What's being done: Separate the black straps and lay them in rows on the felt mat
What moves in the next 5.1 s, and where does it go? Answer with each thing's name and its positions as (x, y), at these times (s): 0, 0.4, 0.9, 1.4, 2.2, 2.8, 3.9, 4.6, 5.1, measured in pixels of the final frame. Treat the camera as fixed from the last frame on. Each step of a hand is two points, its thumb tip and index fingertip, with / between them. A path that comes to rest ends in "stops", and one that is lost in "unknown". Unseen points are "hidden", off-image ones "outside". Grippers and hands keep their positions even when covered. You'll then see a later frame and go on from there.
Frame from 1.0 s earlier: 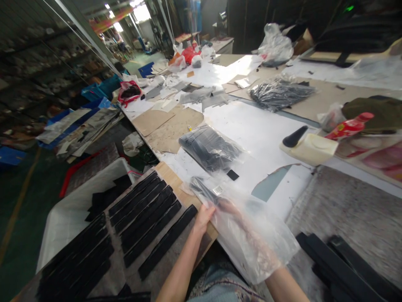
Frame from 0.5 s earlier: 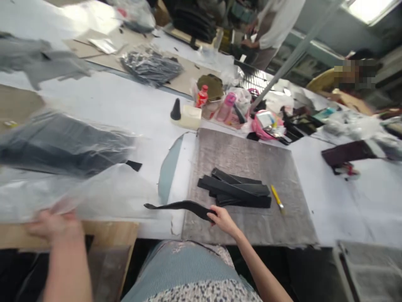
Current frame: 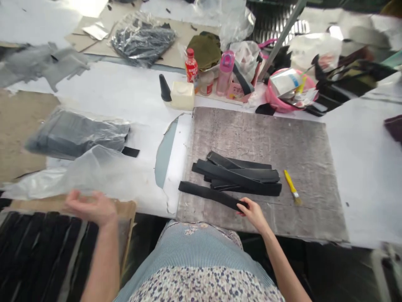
black strap: (212, 195) (221, 203) (204, 189) (214, 160) (231, 113) (228, 114) stops
left hand: (116, 190)/(99, 186) (213, 192)/(215, 194) (210, 194)/(213, 195) (199, 167)/(194, 169) (204, 108)/(201, 106) (200, 109)/(198, 107) (197, 109)/(195, 109) (210, 171)/(209, 163) (206, 177)/(206, 177)
right hand: (236, 203)/(238, 204) (231, 217)/(226, 219) (216, 179)/(206, 179) (236, 149)/(236, 150) (255, 116)/(255, 117) (253, 114)/(254, 112) (254, 116)/(252, 116) (233, 181)/(233, 177) (239, 188)/(239, 185)

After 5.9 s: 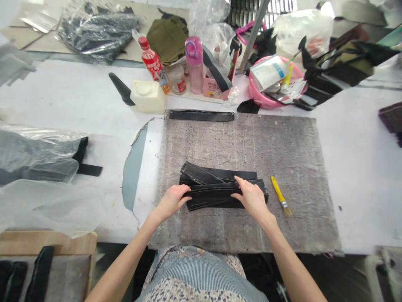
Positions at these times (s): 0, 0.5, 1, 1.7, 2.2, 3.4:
clear plastic bag: (50, 208) (50, 208) (50, 208) (50, 208) (50, 208) outside
bundle of black straps: (220, 196) (219, 206) (218, 210) (219, 221) (218, 227) (100, 234)
left hand: (191, 197)/(191, 194) (190, 205)/(195, 200) (194, 214)/(198, 208) (202, 221)/(207, 218) (201, 233)/(201, 228) (39, 217)/(28, 214)
right hand: (235, 192)/(235, 181) (239, 211)/(236, 213) (241, 211)/(238, 203) (235, 224)/(230, 223) (236, 227)/(234, 223) (98, 232)/(101, 225)

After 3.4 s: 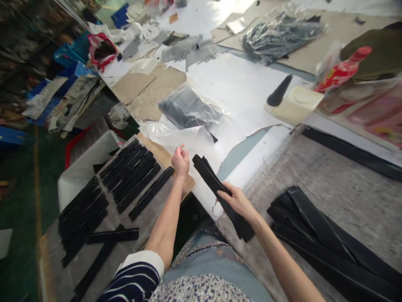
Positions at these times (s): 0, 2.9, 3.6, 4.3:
clear plastic bag: (179, 141) (209, 160) stops
bundle of black straps: (221, 195) (211, 154) stops
bundle of black straps: hidden (338, 263) (335, 295) (330, 286)
left hand: (187, 152)/(184, 146) (258, 222)/(271, 221) (273, 247)/(274, 249) (270, 243)/(276, 245)
right hand: (218, 191)/(214, 185) (320, 265)/(321, 245) (316, 283)/(310, 278) (318, 284)/(309, 276)

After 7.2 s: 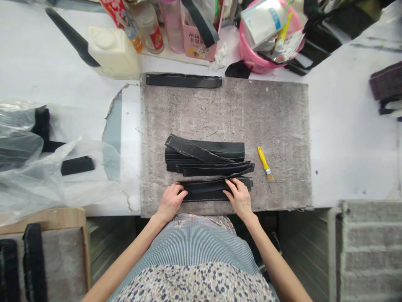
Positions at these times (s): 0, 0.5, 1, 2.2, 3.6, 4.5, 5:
black strap: (209, 186) (209, 187) (208, 186) (242, 158) (186, 88) stops
black strap: hidden hidden hidden hidden (215, 181) (206, 182) (205, 176)
left hand: (184, 194)/(187, 194) (186, 193)/(186, 191) (184, 187)/(187, 185) (227, 189)/(230, 181) (151, 84)/(148, 90) (188, 176)/(187, 177) (197, 178)/(195, 179)
right hand: (227, 189)/(227, 179) (232, 180)/(231, 170) (229, 190)/(227, 188) (245, 149)/(244, 143) (219, 90)/(221, 97) (215, 184)/(213, 179) (214, 177)/(214, 178)

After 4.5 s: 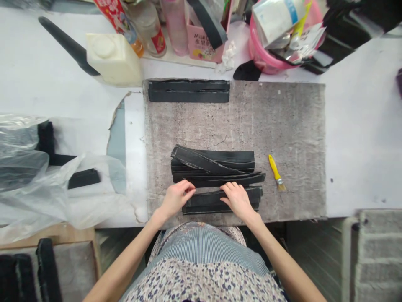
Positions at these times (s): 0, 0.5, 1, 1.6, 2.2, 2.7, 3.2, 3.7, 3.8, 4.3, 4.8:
black strap: (214, 195) (212, 189) (198, 130) (187, 103) stops
black strap: hidden hidden (222, 199) (222, 199) (222, 199) (222, 199) (225, 201) (225, 193) (218, 183) (188, 120) (186, 114)
left hand: (195, 190)/(194, 191) (204, 192)/(202, 193) (173, 122)/(172, 127) (164, 97)/(161, 99) (157, 104)/(155, 103) (184, 193)/(187, 190) (201, 203)/(200, 197) (194, 198)/(192, 199) (186, 187)/(184, 187) (155, 120)/(149, 115) unknown
right hand: (223, 197)/(221, 191) (222, 192)/(223, 192) (221, 126)/(222, 130) (208, 97)/(209, 98) (234, 151)/(228, 147) (268, 197)/(264, 193) (252, 196)/(253, 192) (258, 187)/(257, 185) (254, 176)/(253, 174) (223, 115)/(227, 118) (221, 109)/(224, 113)

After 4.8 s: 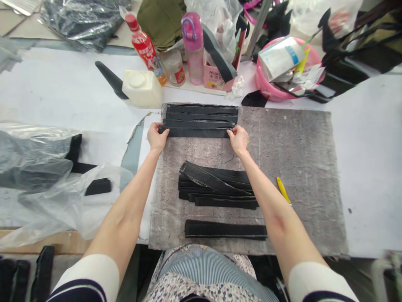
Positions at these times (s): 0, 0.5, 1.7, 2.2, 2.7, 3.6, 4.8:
black strap: hidden (213, 181) (212, 179) (206, 175) (207, 189) (220, 198) (219, 169)
black strap with pale edge: hidden hidden (217, 178) (212, 164) (206, 171) (221, 195) (221, 195)
right hand: (230, 131)/(232, 134) (230, 130)/(234, 130) (234, 187)/(233, 189) (230, 189)/(230, 186) (231, 199)/(225, 187) (241, 200)/(237, 199) (240, 172)/(244, 170)

